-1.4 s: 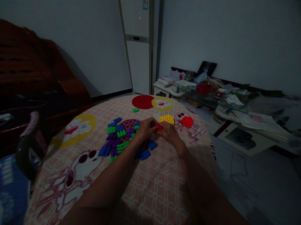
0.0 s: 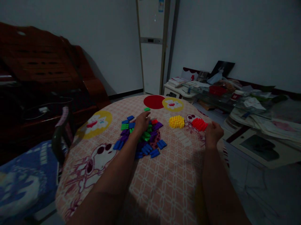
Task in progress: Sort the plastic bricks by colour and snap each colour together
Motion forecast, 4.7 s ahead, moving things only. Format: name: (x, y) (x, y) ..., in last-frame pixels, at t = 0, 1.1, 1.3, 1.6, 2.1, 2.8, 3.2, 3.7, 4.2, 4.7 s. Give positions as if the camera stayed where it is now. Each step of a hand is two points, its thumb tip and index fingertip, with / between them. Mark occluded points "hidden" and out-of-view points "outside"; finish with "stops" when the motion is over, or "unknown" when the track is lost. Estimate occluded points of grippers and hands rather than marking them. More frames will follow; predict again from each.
red plastic brick: (154, 122) (169, 124) (181, 121) (200, 125) (198, 125) hidden hidden hidden hidden hidden
green plastic brick: hidden hidden hidden hidden hidden (148, 130) (150, 128) (162, 131) (177, 131) (187, 132)
left hand: (149, 118)/(151, 114) (168, 125)/(166, 122) (167, 124)/(166, 119) (164, 119)/(162, 117) (158, 115)/(156, 114) (147, 130)/(149, 129) (149, 132)/(150, 131) (159, 129)/(161, 127) (153, 127)/(154, 126) (151, 140)/(156, 137)
right hand: (209, 124)/(210, 122) (171, 124)/(172, 123) (183, 122)/(183, 119) (202, 124)/(200, 123) (200, 123)/(198, 123) (166, 131)/(165, 133) (167, 132)/(166, 135) (167, 132)/(165, 132) (178, 130)/(178, 128) (188, 131)/(187, 130)

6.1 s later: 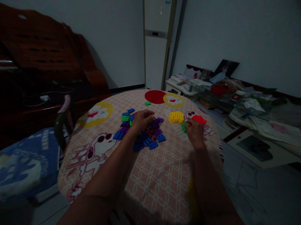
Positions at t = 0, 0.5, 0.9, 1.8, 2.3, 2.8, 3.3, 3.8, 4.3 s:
green plastic brick: (131, 123) (133, 123) (135, 122) (135, 122) (161, 121) (178, 122) (180, 127) hidden hidden
green plastic brick: (125, 118) (125, 118) (125, 118) (125, 118) (125, 118) (125, 118) (125, 118) (124, 117) (154, 114)
left hand: (154, 117)/(154, 114) (133, 121)/(134, 118) (134, 125)/(133, 122) (135, 123)/(135, 117) (159, 122)/(161, 121) (165, 125)/(167, 122) (155, 122)/(158, 120) (130, 120)/(128, 116) (152, 114)/(151, 112)
right hand: (186, 125)/(184, 124) (184, 124)/(184, 126) (194, 119)/(192, 124) (174, 124)/(173, 128) (167, 125)/(165, 125) (180, 121)/(180, 119) (181, 127)/(180, 127) (184, 121)/(183, 124) (183, 120)/(181, 124)

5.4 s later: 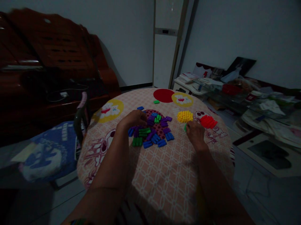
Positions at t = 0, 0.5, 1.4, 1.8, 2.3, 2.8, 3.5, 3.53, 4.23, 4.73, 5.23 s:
green plastic brick: (146, 131) (146, 128) (194, 118) (197, 131) (195, 132) hidden hidden hidden hidden hidden hidden
green plastic brick: (142, 134) (142, 134) (142, 134) (142, 134) (142, 134) (143, 135) (177, 131) (178, 131) (187, 129) (181, 131) (180, 130)
left hand: (145, 124)/(146, 124) (149, 127)/(149, 125) (174, 125)/(177, 121) (162, 114)/(163, 111) (147, 113)/(148, 111) (144, 134)/(145, 131) (175, 132)/(174, 129) (175, 131)/(175, 129) (172, 129)/(174, 127) (156, 116)/(158, 113) (158, 120)/(162, 116)
right hand: (188, 125)/(187, 127) (184, 123)/(183, 126) (189, 121)/(192, 119) (195, 132)/(197, 134) (198, 129)/(201, 129) (186, 132)/(184, 133) (178, 133)/(179, 132) (179, 133)/(180, 132) (185, 130)/(186, 134) (190, 129)/(189, 131) (178, 133)/(182, 134)

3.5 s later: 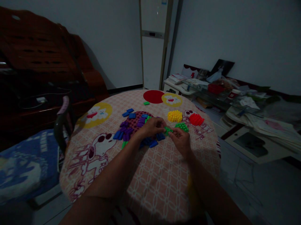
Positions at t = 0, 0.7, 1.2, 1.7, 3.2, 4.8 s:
green plastic brick: (168, 131) (177, 128) (171, 131) (170, 130) hidden hidden
green plastic brick: (148, 118) (148, 118) (148, 118) (150, 119) (167, 126) hidden
left hand: (165, 131)/(164, 129) (163, 129)/(164, 127) (146, 118)/(148, 115) (149, 121)/(152, 117) (167, 128)/(165, 127) (150, 114)/(151, 113)
right hand: (169, 132)/(170, 132) (175, 130)/(176, 132) (179, 128)/(179, 130) (169, 132)/(173, 133) (167, 131)/(168, 126) (186, 130)/(183, 127)

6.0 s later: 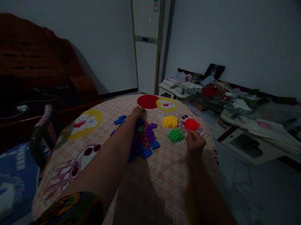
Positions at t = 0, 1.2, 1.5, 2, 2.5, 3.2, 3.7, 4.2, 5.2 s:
green plastic brick: (141, 109) (168, 140) hidden hidden hidden hidden hidden hidden hidden
green plastic brick: (140, 129) (140, 129) (140, 129) (140, 129) (142, 130) (176, 141) (177, 141) hidden hidden
green plastic brick: (117, 157) (117, 157) (117, 157) (117, 157) (117, 157) (117, 157) (117, 157) (121, 155) (152, 139)
left hand: (144, 114)/(144, 112) (163, 142)/(164, 136) (161, 140)/(163, 136) (141, 127)/(144, 123) (142, 132)/(143, 128) (174, 142)/(178, 143) (174, 144)/(178, 141) (118, 158)/(126, 151) (153, 135)/(150, 134)
right hand: (189, 134)/(186, 131) (169, 141)/(168, 140) (181, 139)/(181, 138) (182, 140)/(180, 140) (193, 136)/(190, 133) (191, 136)/(187, 133) stops

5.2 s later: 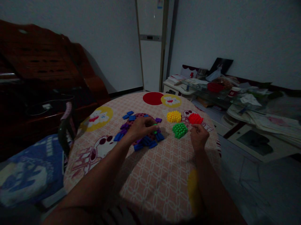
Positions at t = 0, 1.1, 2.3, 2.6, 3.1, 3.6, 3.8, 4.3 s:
green plastic brick: (157, 131) (173, 130) hidden hidden hidden hidden hidden hidden
purple plastic brick: hidden (124, 127) (124, 127) (124, 127) (124, 127) (126, 128) (151, 116) (189, 122)
left hand: (158, 127)/(155, 127) (173, 136)/(171, 131) (175, 137)/(173, 124) (157, 128)/(158, 126) (124, 125)/(124, 124) (130, 124)/(130, 123) (150, 121)/(150, 119) (174, 131)/(177, 123)
right hand: (193, 129)/(191, 126) (189, 129)/(186, 125) (191, 122)/(185, 121) (194, 123)/(189, 121) (194, 123)/(191, 122) (191, 124)/(189, 122) (184, 125)/(184, 122) (189, 125)/(191, 119)

